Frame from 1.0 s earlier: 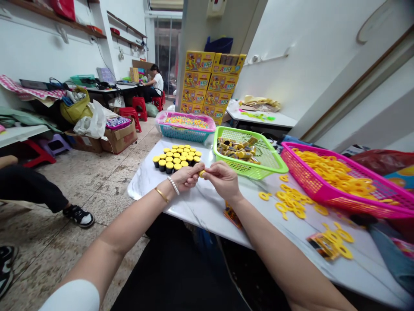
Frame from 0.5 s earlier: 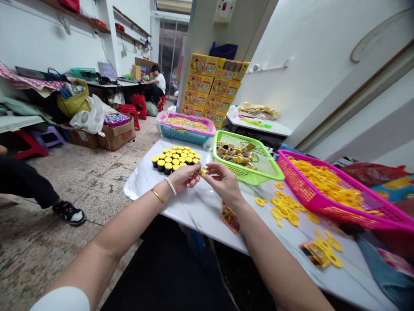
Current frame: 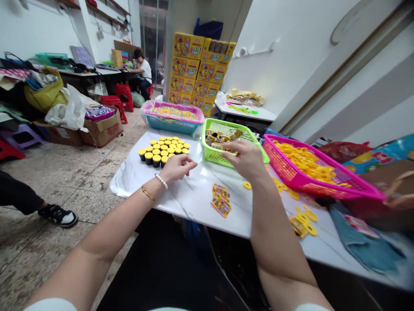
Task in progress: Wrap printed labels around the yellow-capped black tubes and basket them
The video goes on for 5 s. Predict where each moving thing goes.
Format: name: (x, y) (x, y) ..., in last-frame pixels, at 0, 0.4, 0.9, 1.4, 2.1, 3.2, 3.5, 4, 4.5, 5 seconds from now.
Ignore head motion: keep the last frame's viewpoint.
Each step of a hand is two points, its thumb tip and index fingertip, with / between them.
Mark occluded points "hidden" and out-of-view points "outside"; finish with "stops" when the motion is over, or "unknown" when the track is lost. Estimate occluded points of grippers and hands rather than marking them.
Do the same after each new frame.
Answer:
printed orange label sleeve: hidden (218, 197) (198, 158) (190, 171) (172, 194) (151, 196) (149, 191) (153, 186) (156, 188) (158, 191)
yellow-capped black tube: hidden hidden hidden hidden hidden hidden (166, 168) (163, 177) (165, 180) (166, 188)
left hand: (198, 163)/(193, 166) (201, 168)/(196, 170) (198, 157)/(191, 166) (177, 171)/(177, 179) (167, 194)/(166, 194) (150, 193)/(152, 193) (146, 191)/(146, 192) (148, 187)/(148, 185) (152, 188)/(151, 190) (151, 191)/(154, 195)
right hand: (219, 153)/(219, 148) (214, 208)/(218, 209) (191, 160)/(192, 146) (190, 164)/(195, 177) (175, 188)/(181, 198) (165, 166)/(164, 161) (167, 170)/(167, 170) (164, 179)/(166, 170) (165, 184)/(168, 174) (166, 195)/(171, 184)

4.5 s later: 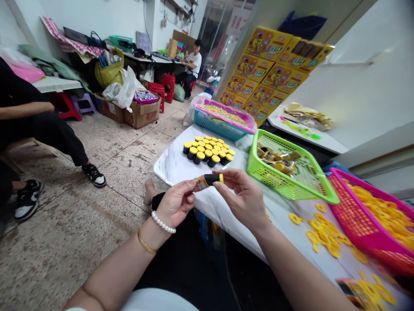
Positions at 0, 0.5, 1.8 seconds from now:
printed orange label sleeve: (200, 183) (205, 188) (209, 174)
yellow-capped black tube: (213, 179) (215, 187) (213, 177)
left hand: (197, 181)/(194, 183) (200, 185)/(196, 189) (221, 175)/(215, 175)
right hand: (214, 183)/(218, 174) (213, 194)/(220, 185) (212, 182)/(217, 177)

